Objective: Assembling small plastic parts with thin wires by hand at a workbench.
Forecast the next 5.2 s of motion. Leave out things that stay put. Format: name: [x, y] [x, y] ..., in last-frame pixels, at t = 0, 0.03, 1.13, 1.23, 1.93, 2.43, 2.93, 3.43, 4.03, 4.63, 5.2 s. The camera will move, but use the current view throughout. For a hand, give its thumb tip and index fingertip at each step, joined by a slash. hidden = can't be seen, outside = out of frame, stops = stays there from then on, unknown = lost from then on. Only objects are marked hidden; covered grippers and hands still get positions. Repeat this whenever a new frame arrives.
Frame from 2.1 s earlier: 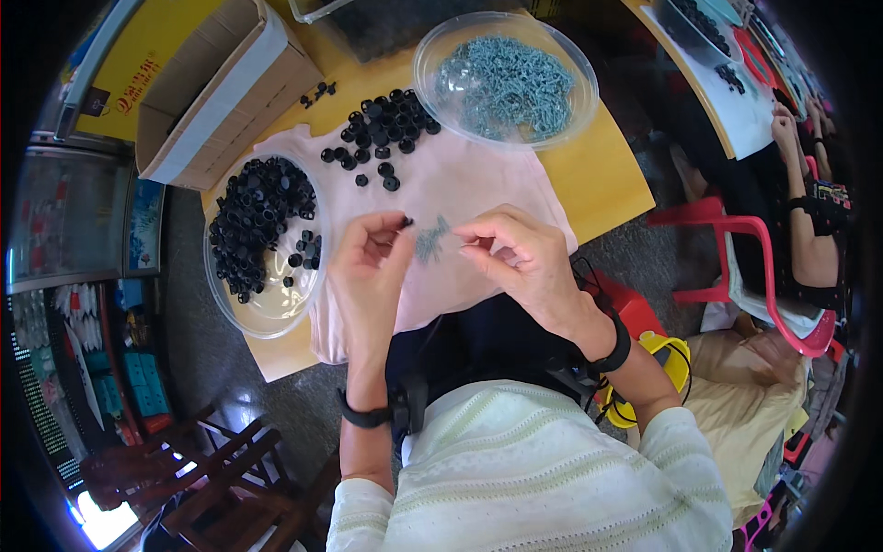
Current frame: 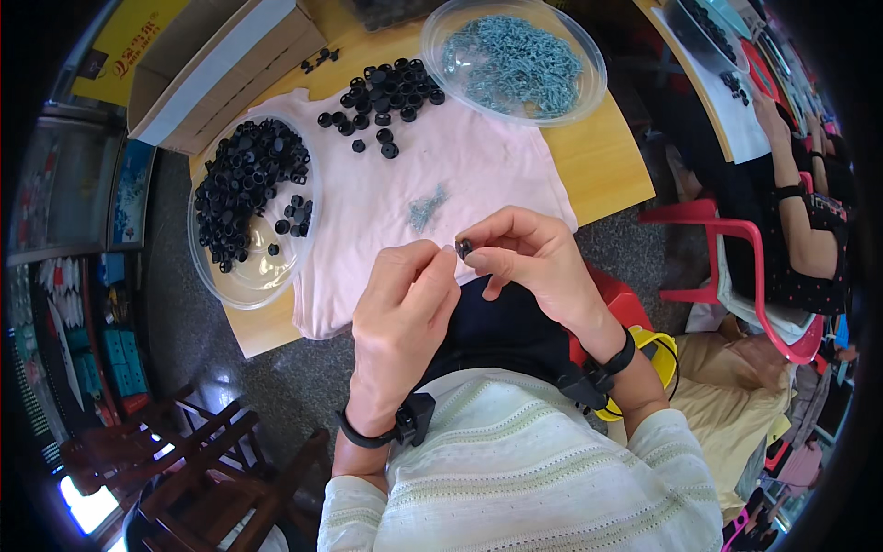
small black plastic insert: [464, 248] [464, 249] [474, 209] [477, 208] [479, 248] [473, 257] [455, 265] [455, 264] [450, 257] [456, 249] hidden
round black plastic cap: [384, 135] [384, 135] [386, 138] [390, 137] [445, 255] [442, 261] [434, 263] [447, 260] [445, 256] [452, 248] [460, 235]
small wire spring: [454, 250] [454, 250] [467, 212] [469, 210] [467, 251] [460, 262] hidden hidden hidden hidden hidden
left hand: [437, 269]/[443, 252] [440, 270]/[447, 253] [392, 147]/[373, 137] [390, 150]/[374, 137] [454, 274]/[437, 239] [443, 275]/[430, 240] [424, 279]/[415, 252] [436, 279]/[423, 249] [440, 277]/[427, 252] [447, 271]/[433, 251] [456, 254]/[444, 241]
right hand: [480, 254]/[464, 238] [479, 256]/[463, 239] [484, 224]/[477, 209] [486, 223]/[479, 208] [489, 264]/[478, 237] [488, 271]/[478, 241] [469, 280]/[467, 251] [470, 276]/[470, 251] [473, 270]/[463, 239] [469, 269]/[461, 234] [478, 248]/[468, 220]

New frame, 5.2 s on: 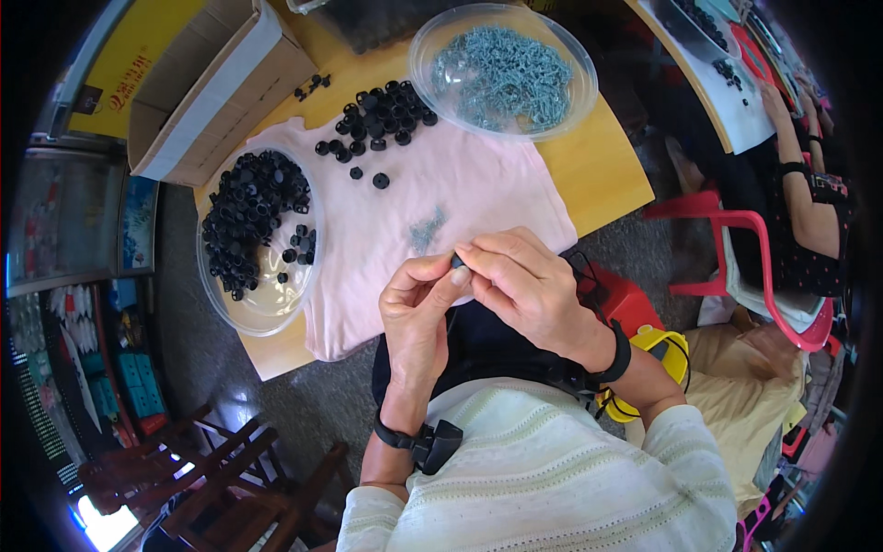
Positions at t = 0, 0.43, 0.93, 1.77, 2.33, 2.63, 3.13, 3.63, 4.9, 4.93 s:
round black plastic cap: [458, 261] outside hidden hidden hidden hidden hidden hidden hidden hidden
small black plastic insert: [356, 172] [356, 172] [359, 179] [458, 286] [472, 251] [472, 243] [473, 248] [472, 251] [471, 269] [471, 270]
small wire spring: hidden hidden hidden hidden hidden hidden [404, 237] [397, 239] [463, 271] [464, 271]
left hand: [458, 276]/[445, 265] outside [365, 188]/[364, 169] [447, 286]/[448, 271] [416, 241]/[407, 222] [413, 238]/[407, 230] [403, 250]/[396, 241] [389, 245]/[388, 235] [449, 287]/[453, 272] [450, 287]/[452, 270]
right hand: [478, 269]/[465, 245] [495, 216]/[495, 173] [502, 212]/[494, 180] [473, 293]/[464, 270] [484, 262]/[479, 242] [482, 258]/[479, 240] [481, 262]/[478, 244] [481, 265]/[476, 245] [483, 279]/[472, 262] [483, 280]/[472, 261]

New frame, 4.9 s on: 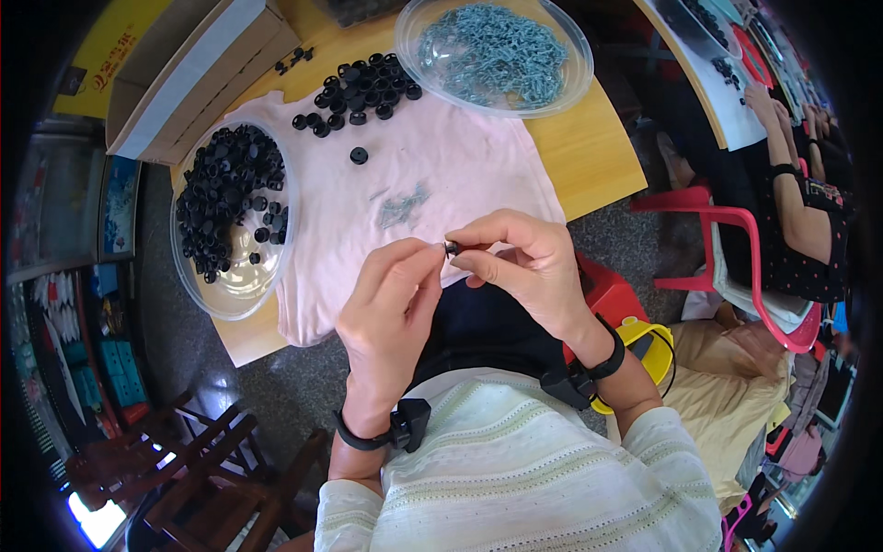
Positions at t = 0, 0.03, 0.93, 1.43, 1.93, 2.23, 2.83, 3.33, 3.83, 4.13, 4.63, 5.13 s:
small black plastic insert: [453, 247] [452, 248] [460, 245] [479, 213] [463, 222] [462, 224] [476, 222] [465, 254] [458, 256] [458, 257] [439, 272] [435, 275]
round black plastic cap: [357, 117] [357, 117] [357, 117] [357, 117] [357, 117] [354, 118] [423, 231] [432, 267] [430, 266] [425, 265] [405, 274] [411, 274]
small wire spring: [444, 248] [445, 249] [450, 245] [470, 216] [453, 225] [453, 226] [464, 225] [449, 257] [447, 259] [443, 260] [422, 273] hidden
left hand: [428, 266]/[433, 249] [430, 266]/[432, 247] [434, 264]/[430, 242] [370, 202]/[358, 174] [369, 161]/[348, 142] [362, 124]/[343, 107] [418, 245]/[412, 213] [430, 282]/[419, 243] [423, 277]/[414, 247] [420, 277]/[412, 249] [396, 287]/[388, 260] [402, 289]/[389, 259]
right hand: [465, 258]/[454, 239] [465, 259]/[454, 239] [478, 249]/[459, 231] [498, 216]/[470, 204] [480, 228]/[458, 214] [479, 228]/[456, 215] [494, 237]/[477, 209] [484, 265]/[468, 241] [477, 265]/[462, 241] [476, 267]/[461, 243] [460, 284]/[449, 263] [447, 291]/[448, 267]

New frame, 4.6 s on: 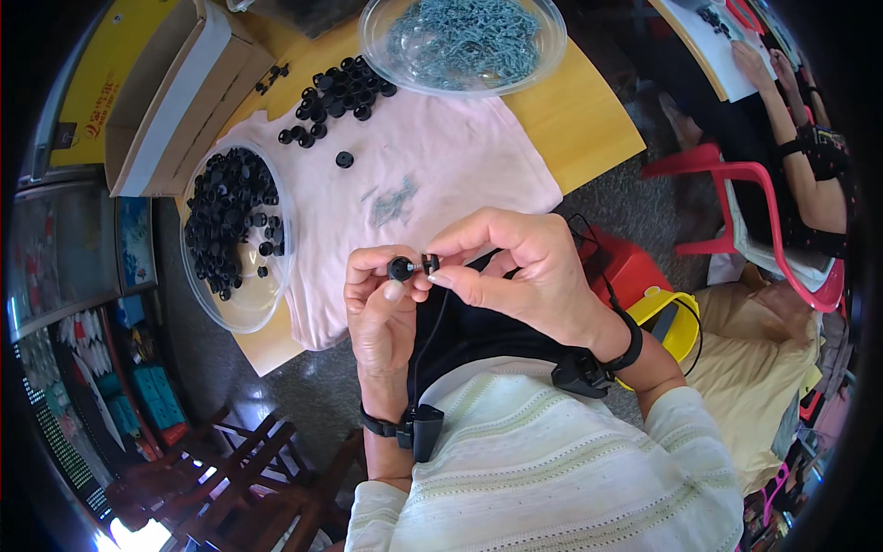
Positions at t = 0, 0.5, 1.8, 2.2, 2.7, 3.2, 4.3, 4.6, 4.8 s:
small black plastic insert: [430, 264] [428, 267] [433, 261] [434, 256] [437, 251] [443, 239] hidden hidden hidden
round black plastic cap: [400, 269] [407, 269] [414, 262] [424, 257] [429, 254] [437, 242] [433, 203] outside hidden
left hand: [394, 283]/[385, 258] [402, 284]/[386, 256] [407, 278]/[397, 249] [421, 274]/[407, 246] [427, 268]/[415, 238] [436, 260]/[422, 238] [423, 227]/[413, 202] [358, 202]/[344, 175] [356, 182]/[340, 154]
right hand: [452, 273]/[440, 254] [442, 282]/[439, 258] [449, 272]/[438, 247] [457, 264]/[448, 242] [459, 257]/[448, 236] [460, 256]/[447, 226] [459, 208]/[443, 175] outside unknown

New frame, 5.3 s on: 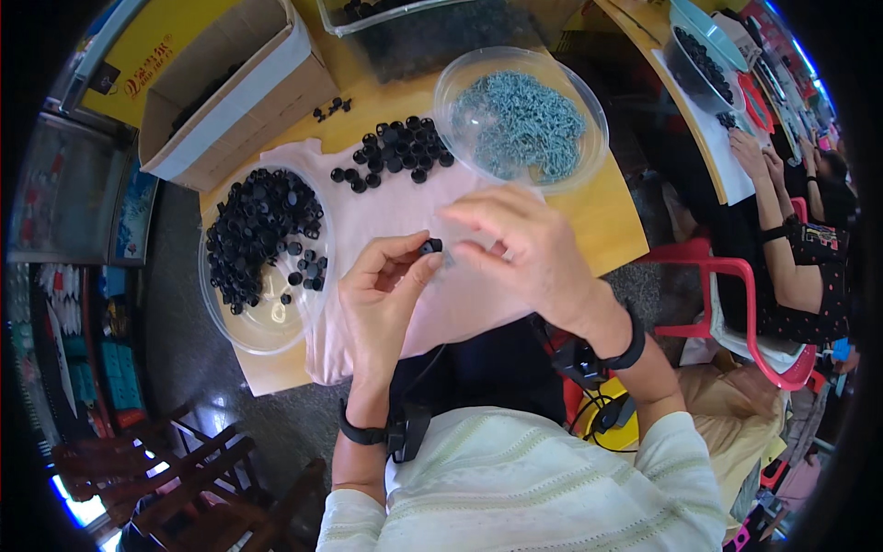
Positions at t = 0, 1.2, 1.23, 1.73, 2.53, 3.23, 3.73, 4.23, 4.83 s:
round black plastic cap: [432, 247] [475, 268] [475, 268] [475, 268] [475, 268] [475, 268] [475, 268] [471, 291] [454, 321]
small black plastic insert: hidden [455, 314] [455, 315] [473, 286] [482, 309] [479, 320] [489, 301] [500, 300] [487, 326]
small wire spring: hidden hidden hidden hidden [470, 313] [472, 327] [478, 303] [489, 300] [472, 328]
left hand: [428, 259]/[416, 238] [451, 323]/[443, 299] [452, 324]/[444, 300] [400, 266]/[394, 252] [453, 334]/[456, 318] [459, 337]/[458, 321] [468, 316]/[453, 286] [468, 307]/[463, 285] [460, 337]/[453, 302]
right hand: [466, 243]/[460, 214] [473, 322]/[470, 305] [473, 321]/[471, 306] [486, 298]/[477, 277] [498, 314]/[481, 295] [488, 334]/[479, 312] [501, 309]/[491, 291] [508, 311]/[501, 289] [497, 339]/[486, 308]

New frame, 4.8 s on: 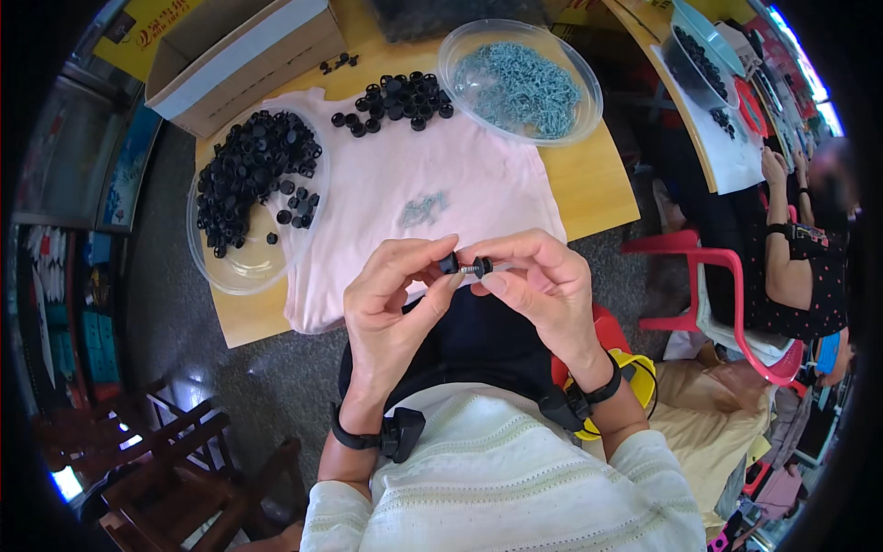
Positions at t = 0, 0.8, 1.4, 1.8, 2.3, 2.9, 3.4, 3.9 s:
round black plastic cap: [448, 262] [410, 273] [424, 271] [428, 270] [439, 266] [441, 264] [447, 256] [478, 160]
small black plastic insert: [483, 268] [448, 276] [449, 273] [451, 271] [448, 268] [445, 263] [452, 255] hidden
small wire spring: [466, 269] [431, 276] hidden hidden hidden hidden hidden hidden
left hand: [453, 283]/[448, 242] [398, 285]/[398, 260] [414, 286]/[403, 256] [418, 282]/[408, 255] [428, 286]/[417, 260] [435, 287]/[426, 258] [443, 274]/[432, 252] [419, 244]/[409, 219]
right hand: [492, 281]/[482, 250] [458, 297]/[453, 264] [456, 291]/[463, 267] [457, 289]/[467, 264] [463, 280]/[465, 253] [464, 280]/[461, 249] [461, 273]/[461, 238] [488, 188]/[492, 155]

